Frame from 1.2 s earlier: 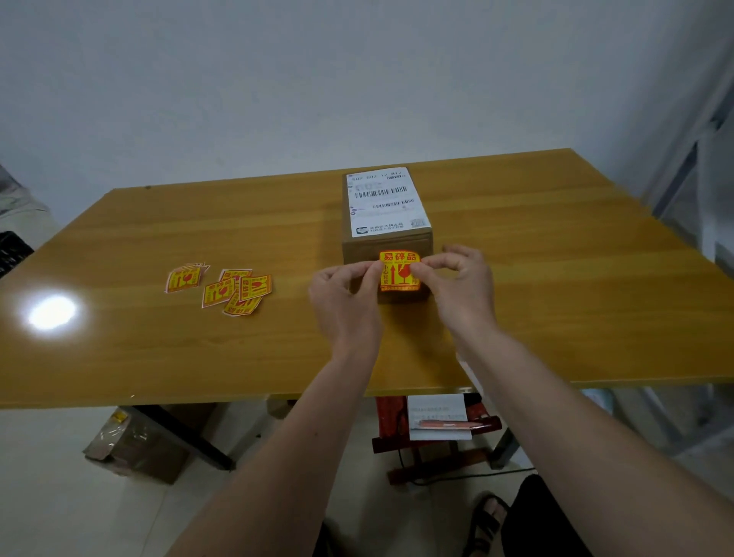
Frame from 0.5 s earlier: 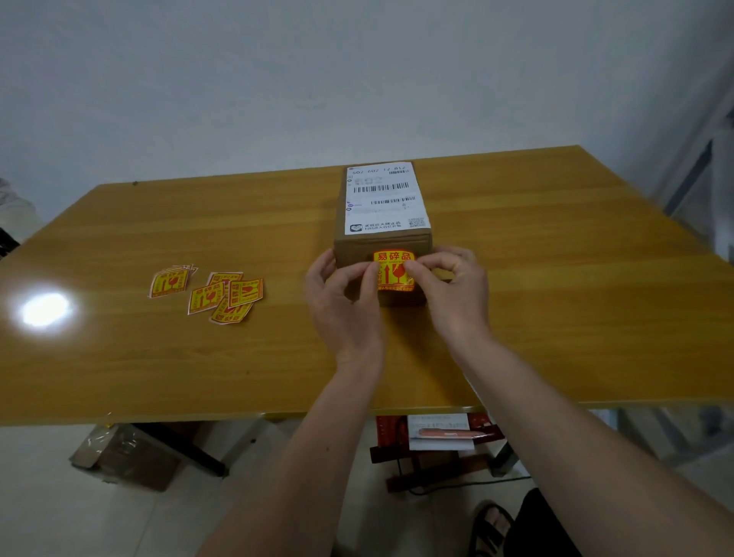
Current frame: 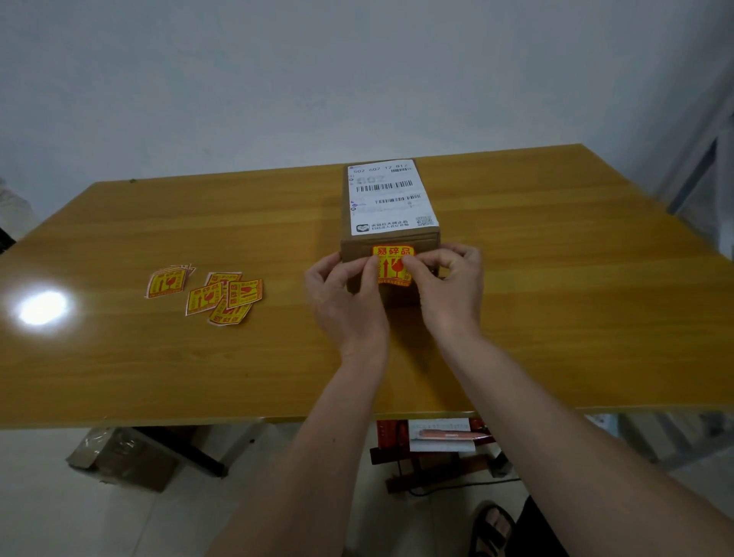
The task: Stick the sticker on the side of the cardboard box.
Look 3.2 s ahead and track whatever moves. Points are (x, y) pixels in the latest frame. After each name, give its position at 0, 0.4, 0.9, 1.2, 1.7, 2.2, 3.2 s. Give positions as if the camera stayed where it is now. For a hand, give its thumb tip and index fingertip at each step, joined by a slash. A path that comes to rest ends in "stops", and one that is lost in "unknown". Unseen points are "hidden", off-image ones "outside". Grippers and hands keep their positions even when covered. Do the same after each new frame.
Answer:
left hand: (378, 256)/(374, 259) (377, 255)/(373, 260) (381, 254)/(375, 260) (382, 252)/(347, 258) (391, 251)/(367, 218) (388, 256)/(366, 219) (386, 284)/(363, 222)
right hand: (403, 255)/(407, 260) (403, 254)/(409, 260) (400, 248)/(409, 260) (399, 245)/(414, 260) (410, 246)/(415, 256) (401, 239)/(428, 206) (391, 271)/(422, 206)

